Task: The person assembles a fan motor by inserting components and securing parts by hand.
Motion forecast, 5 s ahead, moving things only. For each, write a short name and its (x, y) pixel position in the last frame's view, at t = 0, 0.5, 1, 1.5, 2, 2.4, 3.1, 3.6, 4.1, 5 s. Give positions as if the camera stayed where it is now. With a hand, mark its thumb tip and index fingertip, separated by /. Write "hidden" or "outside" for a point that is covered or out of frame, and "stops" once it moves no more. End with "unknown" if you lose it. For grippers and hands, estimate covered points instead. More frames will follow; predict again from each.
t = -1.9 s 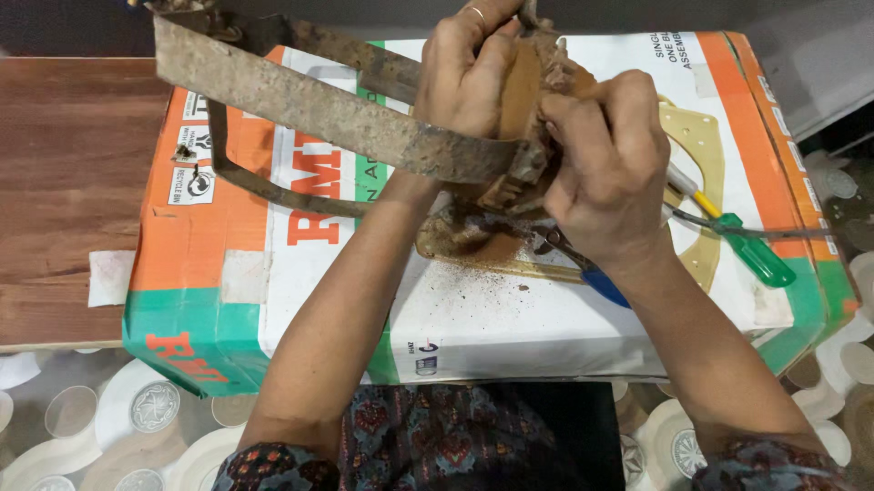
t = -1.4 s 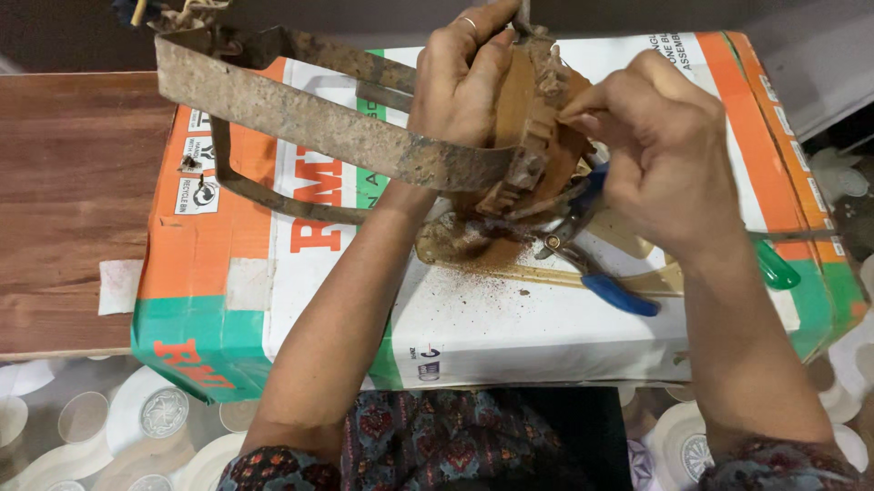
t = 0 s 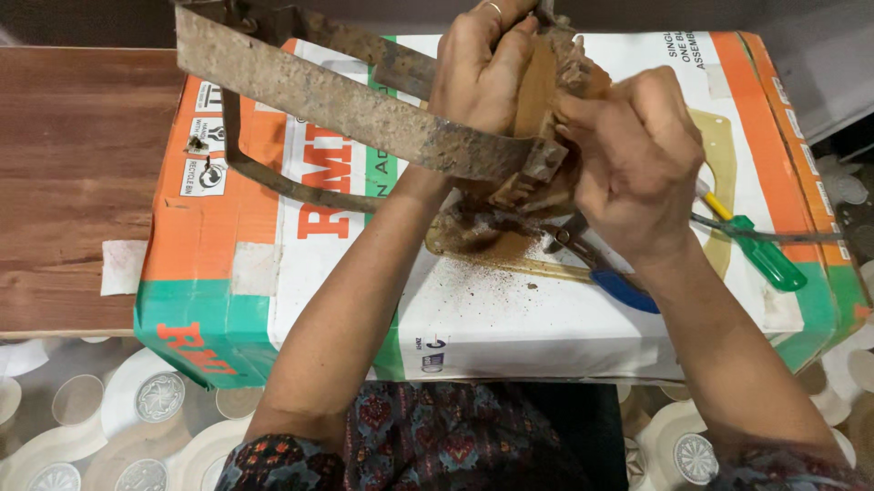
small brown piece of sandpaper: hidden hidden hidden hidden (585, 112) hidden hidden (562, 126) hidden hidden
left hand: (520, 24)/(529, 5) (508, 33)/(510, 14) (502, 28)/(502, 16) (510, 33)/(516, 7) (513, 32)/(520, 9) (517, 26)/(515, 13) (514, 25)/(521, 15) (513, 24)/(511, 15) (514, 21)/(515, 14) (516, 23)/(505, 25)
right hand: (583, 124)/(568, 105) (570, 120)/(553, 94) (574, 127)/(571, 117) (591, 127)/(568, 108) (616, 124)/(603, 113) (591, 129)/(577, 117) (586, 120)/(571, 110) (587, 132)/(580, 117) (569, 132)/(554, 122) (579, 142)/(559, 129)

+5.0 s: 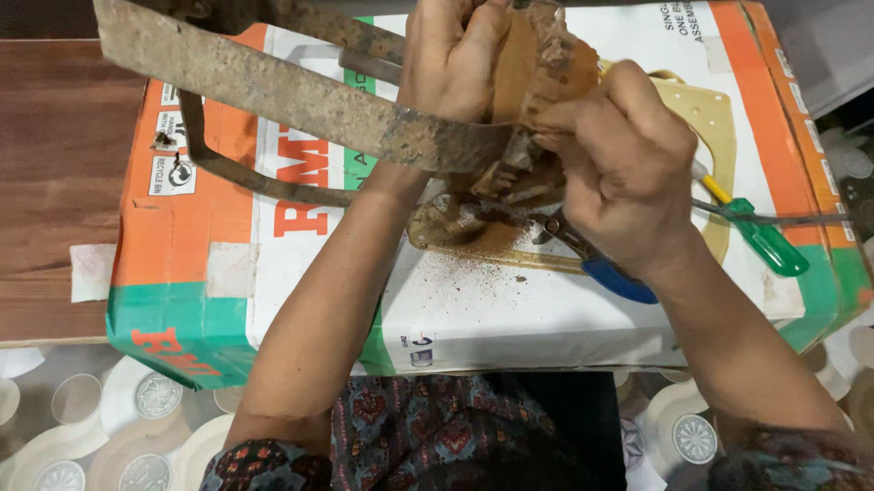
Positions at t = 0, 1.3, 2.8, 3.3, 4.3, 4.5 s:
left hand: outside/(485, 1) (488, 0)/outside (487, 10)/outside (489, 7)/outside (484, 14)/outside (485, 12)/outside
right hand: (565, 125)/(543, 111) (563, 127)/(532, 108) (594, 105)/(573, 84) (604, 136)/(576, 92) (571, 152)/(555, 113) (582, 145)/(564, 100)

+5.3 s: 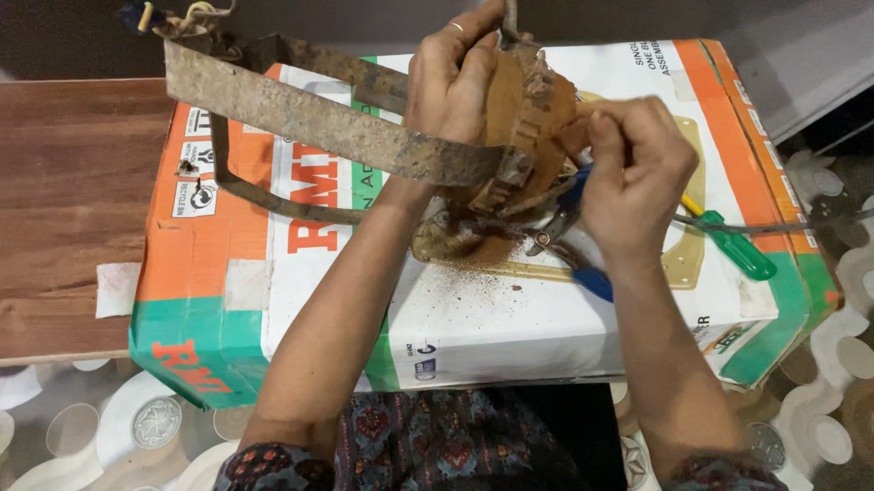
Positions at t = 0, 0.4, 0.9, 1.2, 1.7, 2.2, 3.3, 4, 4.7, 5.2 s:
rusty fan motor with metal bracket frame: (472, 162) (474, 174) (493, 170) (502, 171) (508, 165) (500, 186) (511, 163) (506, 138) (473, 160) (483, 133)
small brown piece of sandpaper: (574, 136) (563, 81) (571, 92) (580, 100) (596, 84) (601, 74) hidden hidden hidden (559, 75)
left hand: (480, 46)/(488, 12) (532, 23)/(525, 39) (551, 28)/(538, 40) (611, 30)/(537, 26) outside/(577, 33) (609, 107)/(587, 28) (419, 227)/(464, 194) (500, 261)/(470, 167) (490, 222)/(493, 117) (537, 191)/(492, 13)
right hand: (596, 118)/(582, 117) (580, 84)/(570, 92) (584, 91)/(567, 94) (597, 105)/(579, 108) (626, 96)/(603, 93) (639, 81)/(614, 90) (576, 151)/(560, 106) (527, 177)/(526, 129) (485, 208)/(503, 155) (589, 33)/(561, 51)

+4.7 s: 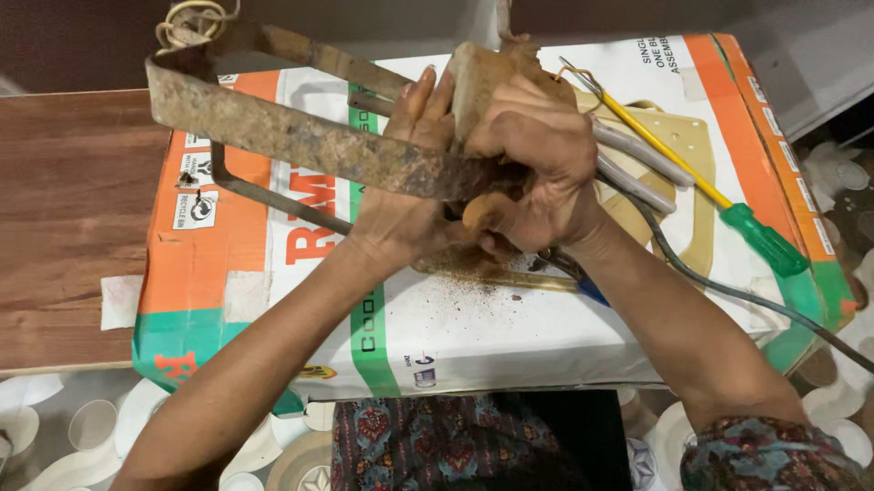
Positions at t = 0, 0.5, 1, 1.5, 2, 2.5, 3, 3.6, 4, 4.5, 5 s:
rusty fan motor with metal bracket frame: (462, 164) (472, 136) (455, 140) (450, 134) (462, 136) (464, 133) stops
left hand: (485, 225)/(483, 119) (529, 193)/(477, 15) (542, 175)/(513, 80) (535, 165)/(520, 100) (527, 203)/(499, 61) (532, 175)/(498, 44) (525, 178)/(491, 50) (517, 169)/(488, 47) (505, 181)/(482, 50) (507, 178)/(481, 44) (510, 172)/(486, 41)
right hand: (468, 213)/(488, 159) (574, 32)/(548, 51) outside/(545, 9) (543, 160)/(527, 104) (510, 95)/(539, 89) (549, 129)/(526, 89) (546, 162)/(524, 115) (554, 110)/(527, 74) (553, 148)/(524, 90) (552, 113)/(530, 71) (572, 101)/(536, 60)

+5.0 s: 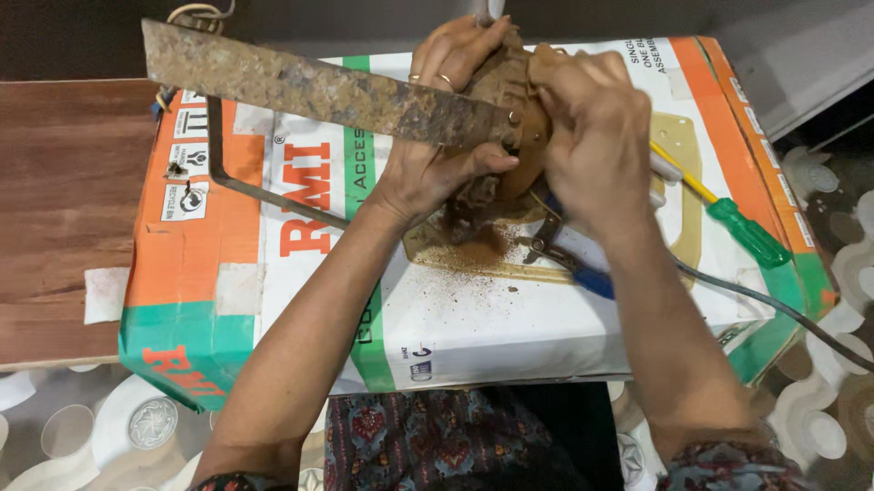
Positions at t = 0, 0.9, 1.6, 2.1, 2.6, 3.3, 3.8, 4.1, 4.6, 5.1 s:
rusty fan motor with metal bracket frame: (472, 123) (473, 124) (467, 131) (482, 136) stops
left hand: (518, 168)/(495, 33) (512, 174)/(487, 33) (508, 173)/(479, 38) (504, 70)/(499, 17) (490, 91)/(500, 42) (500, 74)/(503, 30) (487, 79)/(502, 30) (484, 109)/(512, 57) (482, 114)/(507, 56) (495, 75)/(511, 20)
right hand: (579, 96)/(544, 54) (536, 214)/(516, 164) (515, 76)/(492, 60) (539, 93)/(505, 107) (527, 88)/(519, 75) (536, 73)/(521, 60) (533, 70)/(517, 56) (539, 70)/(521, 65) (545, 69)/(530, 64) (555, 60)/(555, 31)

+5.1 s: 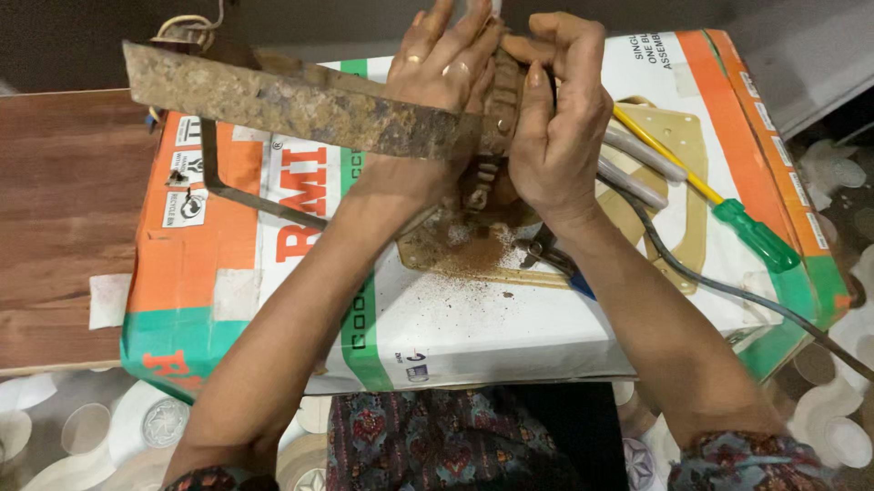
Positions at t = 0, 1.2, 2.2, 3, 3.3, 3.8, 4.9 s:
left hand: (480, 76)/(495, 22) (480, 96)/(494, 37) (472, 63)/(487, 26) (472, 104)/(486, 48) (458, 124)/(494, 51) (477, 101)/(494, 47) (466, 32)/(478, 8)

